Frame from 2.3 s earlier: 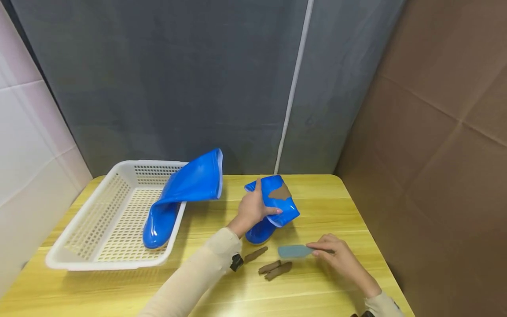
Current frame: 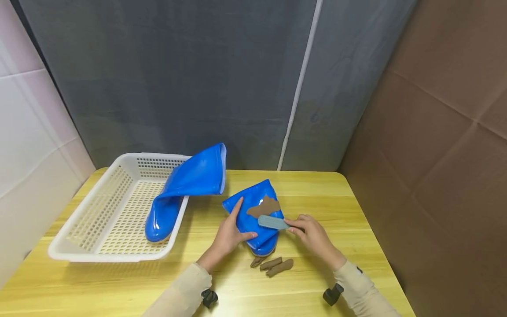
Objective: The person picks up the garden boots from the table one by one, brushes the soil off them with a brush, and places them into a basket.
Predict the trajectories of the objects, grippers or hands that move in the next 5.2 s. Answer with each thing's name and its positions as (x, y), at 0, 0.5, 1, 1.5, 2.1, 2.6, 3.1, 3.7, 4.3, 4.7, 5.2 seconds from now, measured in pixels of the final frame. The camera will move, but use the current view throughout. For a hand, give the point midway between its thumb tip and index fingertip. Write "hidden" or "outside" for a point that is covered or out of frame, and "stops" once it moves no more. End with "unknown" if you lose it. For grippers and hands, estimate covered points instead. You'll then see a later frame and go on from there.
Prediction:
grey-blue hand brush: (276, 224) (276, 194) (276, 207) (276, 224) (283, 190) (281, 209) (285, 213) (279, 217) (284, 191) (280, 199) (281, 209)
left hand: (238, 213) (237, 214) (237, 215) (237, 215) (237, 213) (236, 213) (236, 210) (234, 204) stops
right hand: (275, 224) (274, 197) (274, 208) (275, 222) (281, 193) (279, 209) (284, 211) (280, 213) (282, 192) (278, 200) (281, 207)

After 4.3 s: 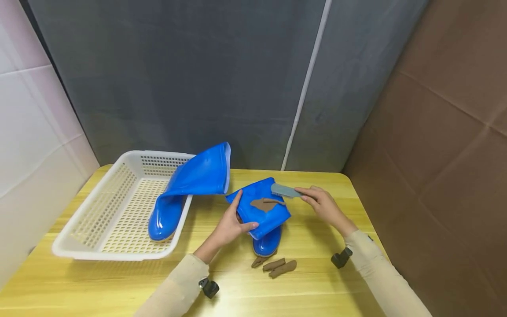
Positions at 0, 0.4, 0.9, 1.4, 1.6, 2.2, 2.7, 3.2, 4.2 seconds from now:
blue rubber boot: (261, 215) (262, 215) (261, 215) (261, 214) (262, 215) (262, 214) (263, 214) (263, 214) (268, 207)
grey-blue hand brush: (288, 192) (284, 200) (284, 210) (271, 194) (269, 203) (277, 212) (273, 208) (275, 230) (285, 257)
brown clay-like soil patch: (266, 204) (266, 205) (265, 210) (267, 209) (266, 212) (264, 219) (267, 218) (262, 232) (252, 263)
left hand: (239, 205) (239, 203) (239, 204) (235, 203) (234, 202) (234, 202) (234, 201) (232, 200) (252, 188)
right hand: (286, 192) (282, 201) (285, 208) (270, 194) (269, 200) (278, 210) (273, 205) (275, 225) (285, 250)

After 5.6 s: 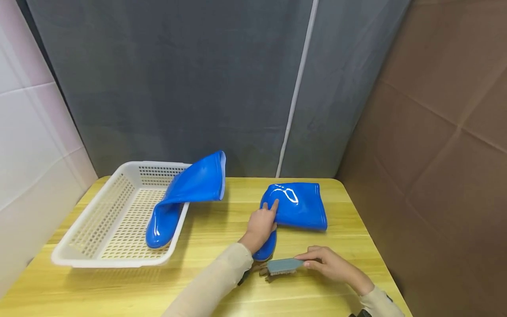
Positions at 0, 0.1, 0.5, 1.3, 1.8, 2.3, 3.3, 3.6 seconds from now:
blue rubber boot: (285, 213) (285, 214) (285, 215) (287, 202) (285, 184) (279, 173) (250, 147) (240, 140)
grey-blue hand brush: (287, 265) (287, 265) (285, 266) (288, 263) (288, 240) (283, 252) stops
brown rolled soil strip: hidden hidden hidden (263, 257) (258, 248) (261, 233) stops
left hand: (266, 210) (265, 211) (267, 212) (266, 195) (265, 182) (259, 173) (227, 146) (217, 141)
right hand: (287, 260) (287, 259) (285, 261) (288, 259) (288, 241) (282, 248) stops

